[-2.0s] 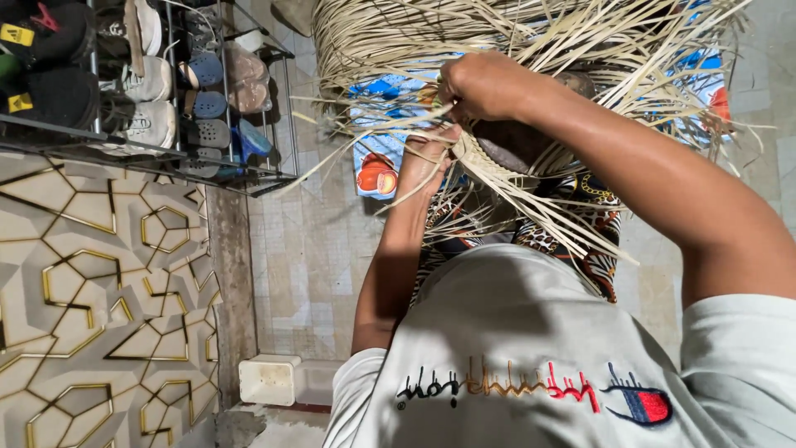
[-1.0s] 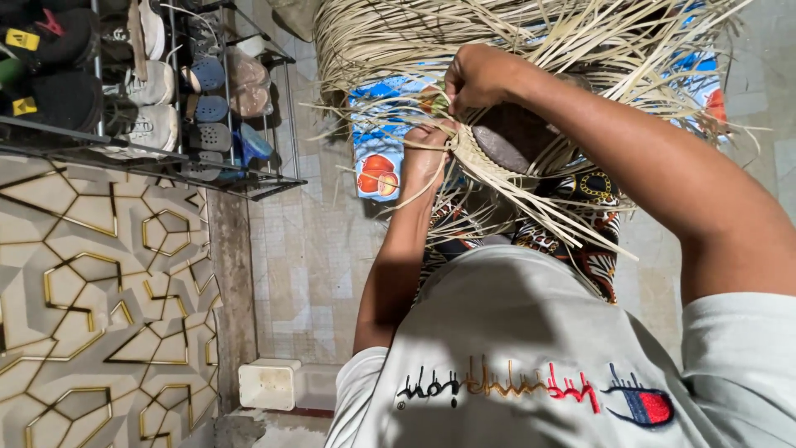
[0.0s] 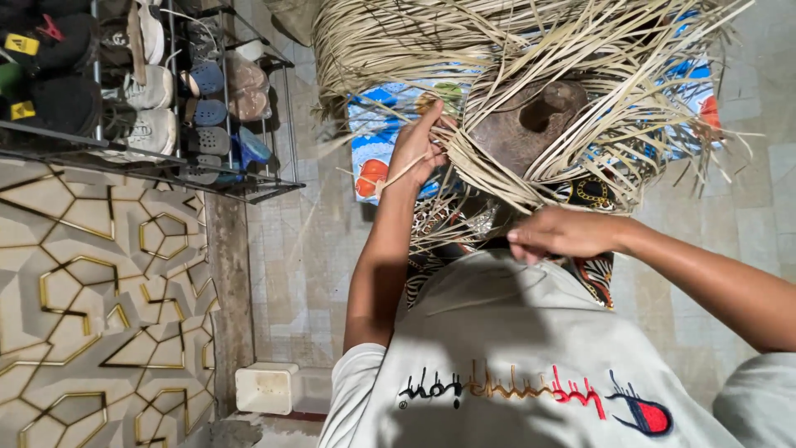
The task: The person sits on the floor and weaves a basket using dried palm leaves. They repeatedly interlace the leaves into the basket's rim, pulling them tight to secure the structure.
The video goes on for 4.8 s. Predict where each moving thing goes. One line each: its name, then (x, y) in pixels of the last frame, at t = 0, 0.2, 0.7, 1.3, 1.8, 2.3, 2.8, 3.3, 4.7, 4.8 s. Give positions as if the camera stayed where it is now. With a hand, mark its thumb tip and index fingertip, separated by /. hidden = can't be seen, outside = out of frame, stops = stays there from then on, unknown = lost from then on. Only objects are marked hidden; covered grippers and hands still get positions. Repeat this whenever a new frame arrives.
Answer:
left hand: (440, 101)/(452, 123) (437, 110)/(447, 131) (449, 96)/(458, 114) (453, 112)/(435, 141) (460, 114)/(435, 144) (459, 146)/(456, 133) (462, 124)/(447, 137) (466, 125)/(457, 130) (462, 119)/(452, 123) (459, 120)/(451, 126)
right hand: (511, 238)/(516, 263) (466, 181)/(463, 153) (458, 230)/(473, 218) (722, 284)/(706, 291) (510, 129)/(512, 115) (446, 115)/(458, 90) (451, 115)/(482, 119) (454, 122)/(460, 122) (395, 241)/(407, 236) (396, 243)/(406, 235)

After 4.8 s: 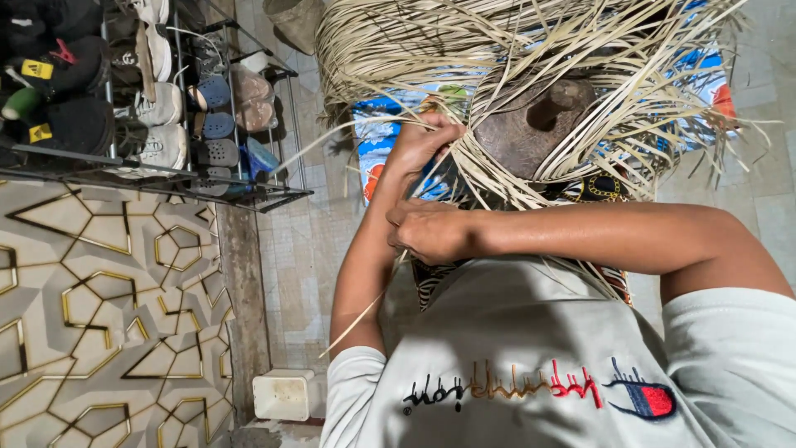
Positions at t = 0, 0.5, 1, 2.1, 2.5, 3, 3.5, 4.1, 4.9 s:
partly woven palm-leaf basket: (532, 134) (523, 134) (522, 135) (515, 134) (516, 135) (518, 135) stops
left hand: (460, 129)/(453, 135) (444, 146)/(444, 151) (444, 149)/(444, 148) (441, 148)/(441, 152) (437, 151)/(441, 151) (442, 148)/(442, 142) (447, 147)/(452, 143) (442, 145)/(447, 150) (449, 139)/(451, 133)
right hand: (403, 252)/(413, 244) (468, 206)/(454, 192) (491, 166)/(515, 165) (434, 139)/(451, 133) (438, 139)/(439, 131) (433, 140)/(436, 135) (444, 136)/(443, 137) (439, 138)/(439, 132) (446, 119)/(446, 109)

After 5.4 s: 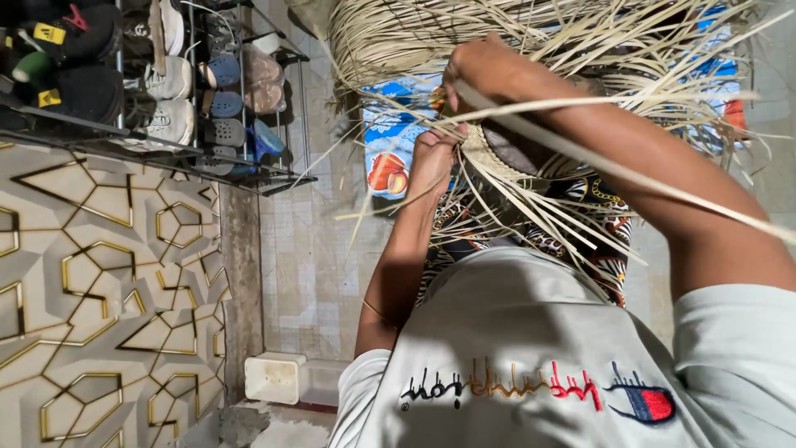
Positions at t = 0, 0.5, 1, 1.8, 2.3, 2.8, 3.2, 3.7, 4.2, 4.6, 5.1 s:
left hand: (466, 129)/(464, 127) (463, 126)/(457, 121) (466, 128)/(469, 127) (463, 125)/(464, 115) (468, 116)/(470, 111) (467, 99)/(464, 106) (435, 65)/(428, 92) (387, 91)/(414, 114) (466, 104)/(449, 137) (470, 114)/(466, 128) (471, 105)/(465, 119)
right hand: (437, 95)/(458, 109) (456, 119)/(459, 111) (436, 102)/(460, 107) (467, 124)/(471, 101) (469, 113)/(463, 114) (418, 160)/(398, 170) (518, 263)/(480, 221) (676, 279)/(652, 277) (514, 116)/(516, 103) (488, 160)/(502, 153) (444, 217)/(425, 188)

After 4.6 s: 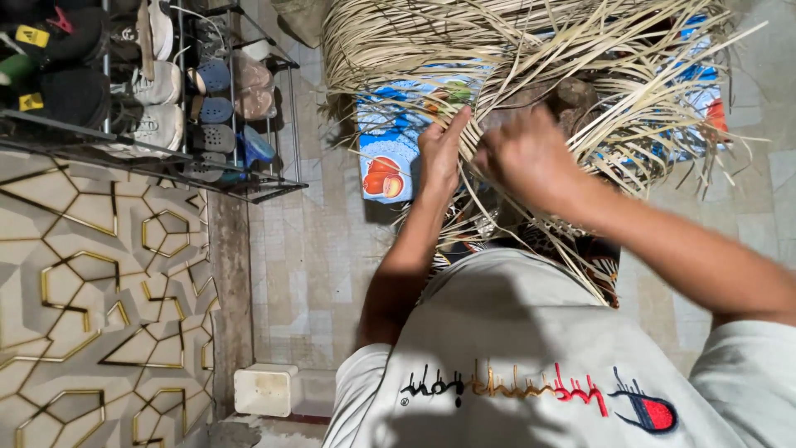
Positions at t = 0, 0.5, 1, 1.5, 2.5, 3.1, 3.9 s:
left hand: (464, 117)/(460, 130) (465, 109)/(459, 122) (463, 126)/(458, 134) (464, 133)/(464, 150) (397, 125)/(401, 128) (341, 280)/(346, 291) (372, 224)/(384, 211)
right hand: (483, 160)/(496, 153) (442, 216)/(421, 188) (490, 241)/(477, 219) (639, 265)/(616, 239) (627, 263)/(598, 226) (454, 300)/(418, 295) (599, 293)/(590, 284)

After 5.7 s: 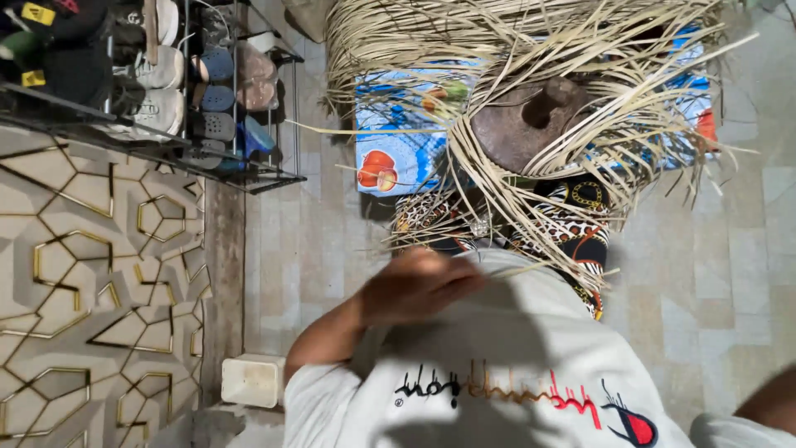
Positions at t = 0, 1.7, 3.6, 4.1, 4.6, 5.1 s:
left hand: (480, 282)/(480, 282) (328, 138)/(333, 127) (387, 131)/(401, 141) (344, 127)/(349, 128) (439, 127)/(431, 136) (436, 124)/(440, 131)

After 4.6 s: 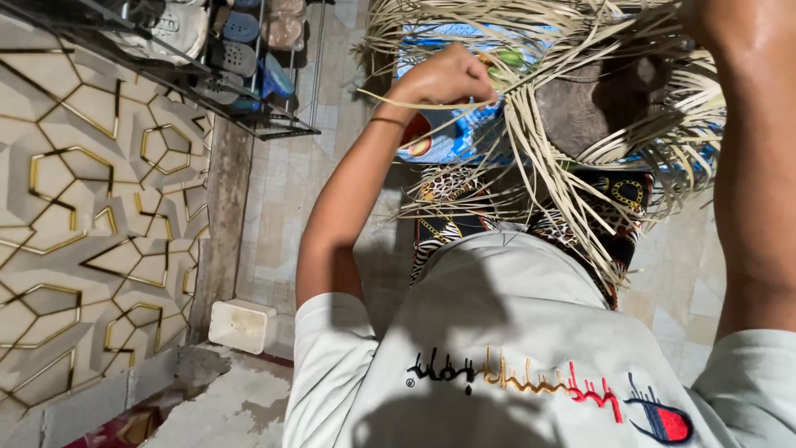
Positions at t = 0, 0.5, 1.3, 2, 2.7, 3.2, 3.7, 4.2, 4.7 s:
left hand: (497, 96)/(487, 104) (497, 91)/(498, 100) (500, 100)/(501, 108) (493, 106)/(502, 112) (494, 111)/(499, 107) (502, 103)/(507, 99) (498, 101)/(501, 95) (505, 97)/(504, 103) (500, 105)/(504, 105)
right hand: (677, 31)/(673, 26) (688, 14)/(686, 13) (544, 109)/(551, 85) (506, 87)/(501, 86) (504, 99)/(506, 92) (523, 123)/(518, 120) (520, 80)/(498, 71) (530, 105)/(516, 102) (526, 69)/(503, 60)

